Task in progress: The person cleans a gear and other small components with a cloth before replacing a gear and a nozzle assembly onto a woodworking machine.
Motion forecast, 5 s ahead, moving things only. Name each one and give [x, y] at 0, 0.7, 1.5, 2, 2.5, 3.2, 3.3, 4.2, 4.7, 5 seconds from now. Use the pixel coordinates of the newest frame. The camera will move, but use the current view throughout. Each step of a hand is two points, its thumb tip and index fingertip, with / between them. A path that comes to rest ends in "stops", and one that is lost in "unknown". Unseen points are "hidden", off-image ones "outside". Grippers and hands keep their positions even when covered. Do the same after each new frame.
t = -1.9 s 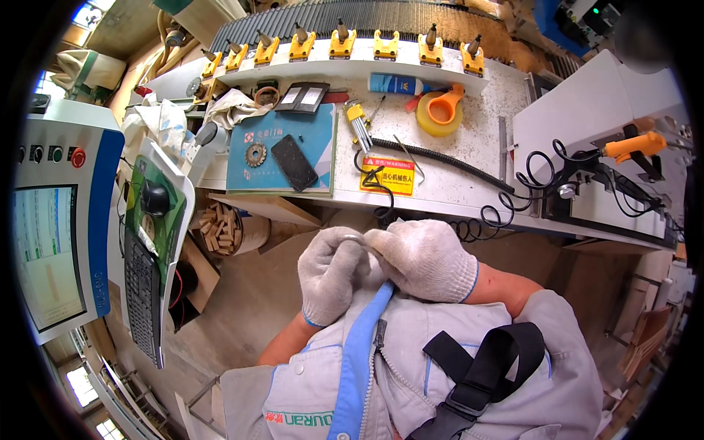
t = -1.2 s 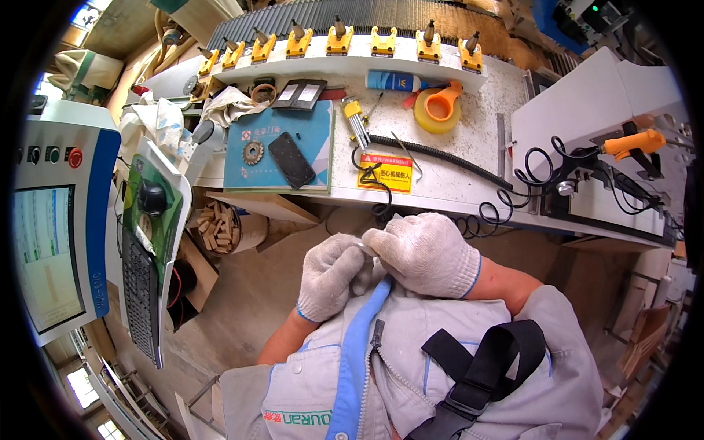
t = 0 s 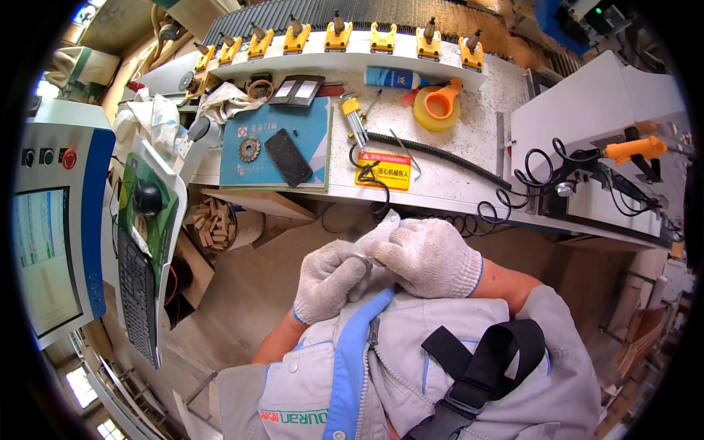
left hand: [359, 263]/[365, 265] [359, 257]/[366, 259] [366, 263]/[371, 264] [362, 265]/[365, 265] [364, 263]/[363, 259] [364, 266]/[363, 260] [366, 267]/[366, 262] [364, 262]/[364, 253] [366, 263]/[365, 251] [366, 268]/[364, 257]

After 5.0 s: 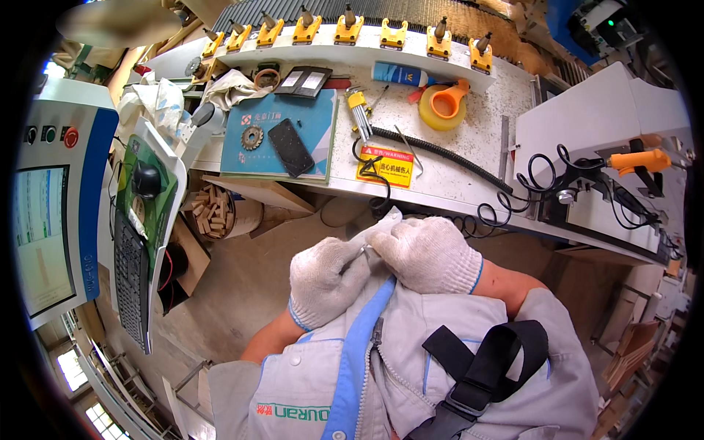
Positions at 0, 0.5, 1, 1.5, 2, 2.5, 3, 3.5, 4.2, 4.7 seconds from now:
small round metal ring: [362, 250] [363, 250] [363, 252] [362, 252] [364, 256] [365, 264] [362, 279] [370, 261] [396, 210] [414, 215]
left hand: [363, 262]/[362, 251] [365, 263]/[361, 251] [362, 265]/[363, 254] [362, 270]/[361, 262] [359, 265]/[359, 261] [354, 272]/[359, 269] [365, 283]/[363, 278] [361, 271]/[363, 266] [393, 215]/[393, 219] [413, 214]/[415, 223]
right hand: [391, 256]/[383, 241] [393, 262]/[378, 245] [392, 262]/[379, 247] [392, 250]/[388, 235] [392, 266]/[378, 249] [391, 271]/[382, 256] [400, 246]/[402, 240] [390, 266]/[383, 249] [419, 221]/[420, 215] [432, 215]/[430, 209]

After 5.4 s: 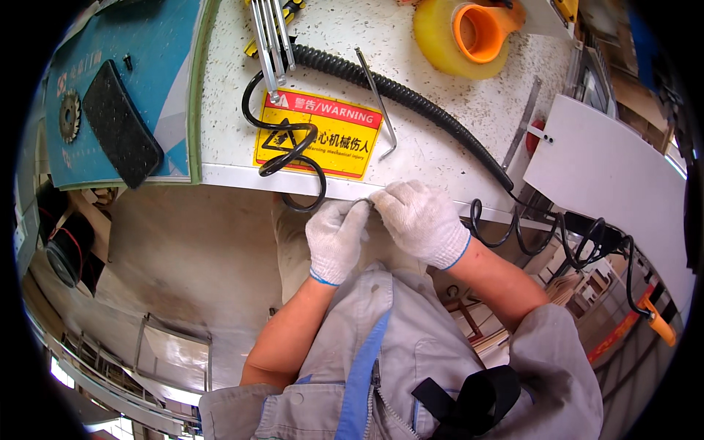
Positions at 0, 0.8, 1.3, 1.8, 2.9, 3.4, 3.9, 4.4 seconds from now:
small round metal ring: [364, 201] [365, 200] [369, 201] [362, 200] [289, 341] [264, 386] [52, 303] hidden
yellow and black utility knife: hidden hidden hidden [462, 222] [450, 142] [467, 127] stops
left hand: [362, 205]/[362, 211] [364, 204]/[365, 210] [366, 204]/[366, 211] [362, 201]/[363, 207] [265, 337]/[315, 356] [250, 371]/[309, 397] [59, 330]/[68, 302] unknown
right hand: [386, 216]/[381, 199] [382, 218]/[382, 202] [388, 214]/[383, 199] [383, 218]/[381, 201] [436, 173]/[444, 130] [285, 413]/[278, 380] unknown

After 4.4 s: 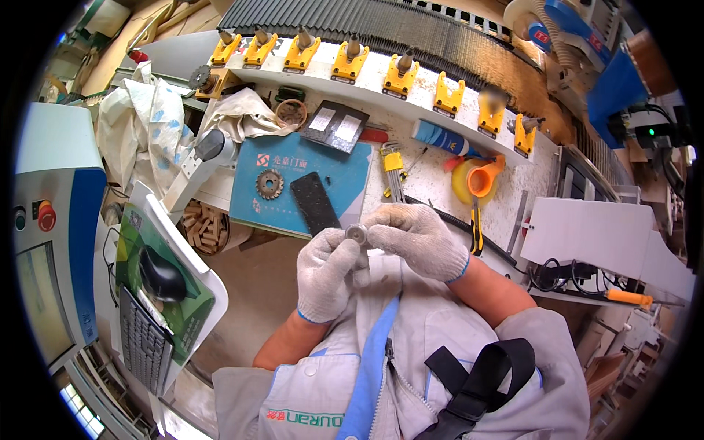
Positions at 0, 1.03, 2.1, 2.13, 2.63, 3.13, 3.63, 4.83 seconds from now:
small round metal ring: [356, 234] [309, 203] [323, 195] [324, 195] [327, 193] [246, 141] hidden hidden
small black screw: [329, 180] hidden [324, 194] [324, 194] hidden hidden hidden hidden
left hand: [351, 241]/[358, 245] [308, 206]/[314, 210] [321, 204]/[322, 197] [322, 204]/[322, 197] [327, 205]/[328, 198] [261, 158]/[250, 141] [255, 196]/[247, 192] [261, 194]/[252, 188]
right hand: [371, 230]/[361, 236] [342, 185]/[346, 181] [335, 204]/[334, 197] [335, 204]/[335, 196] [329, 196]/[324, 181] [250, 146]/[246, 133] [209, 75]/[206, 68] [210, 74]/[214, 72]

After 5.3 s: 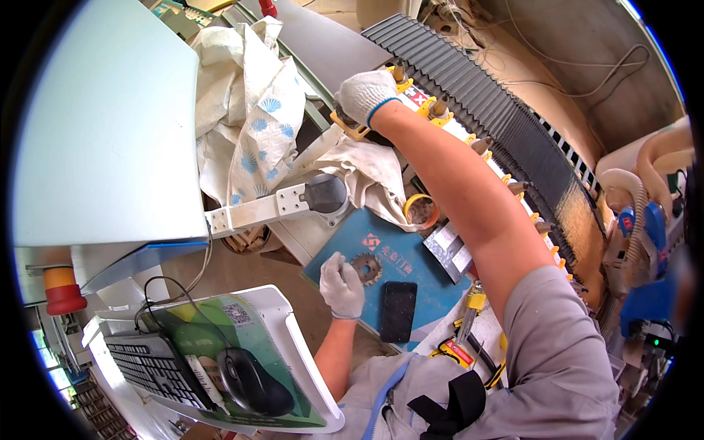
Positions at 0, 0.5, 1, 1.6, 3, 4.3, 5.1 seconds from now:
single L-shaped hex key: hidden hidden hidden hidden [475, 351] [480, 304] [375, 94]
right hand: [350, 102]/[353, 100] [349, 100]/[352, 97] [346, 98]/[355, 97] [350, 104]/[356, 102] [340, 98]/[340, 92] [479, 308]/[470, 290] [392, 99]/[390, 102]

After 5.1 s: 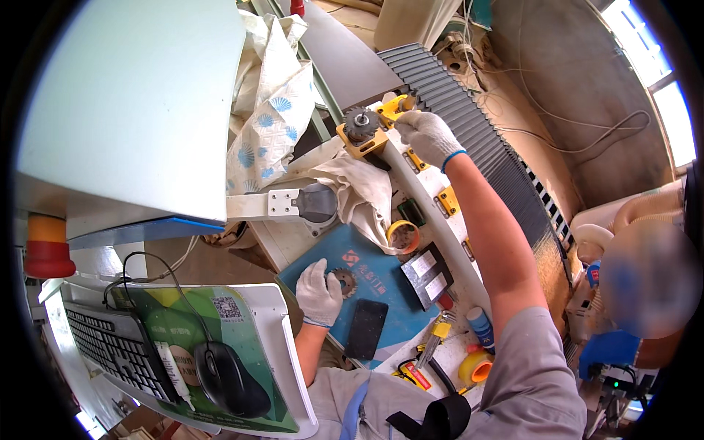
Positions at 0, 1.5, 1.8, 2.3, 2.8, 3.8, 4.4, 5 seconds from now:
single L-shaped hex key: [387, 119] [379, 117] [375, 121] [376, 123] [368, 126] [466, 326] [486, 327] [511, 348]
hex key set in yellow holder: [437, 335] [437, 335] [437, 335] [437, 335] [437, 335] [437, 335] [443, 318] [457, 345]
left hand: [330, 275]/[323, 261] [332, 275]/[324, 261] [332, 276]/[325, 262] [336, 274]/[328, 260] [337, 277]/[327, 262] [326, 265]/[318, 251] [437, 325]/[430, 306] [442, 348]/[450, 328]
right hand: [400, 127]/[397, 129] [390, 119]/[398, 134] [383, 121]/[393, 140] [379, 124]/[387, 143] [373, 131]/[378, 147] [465, 317]/[464, 317] [493, 316]/[514, 300] [509, 331]/[529, 314]

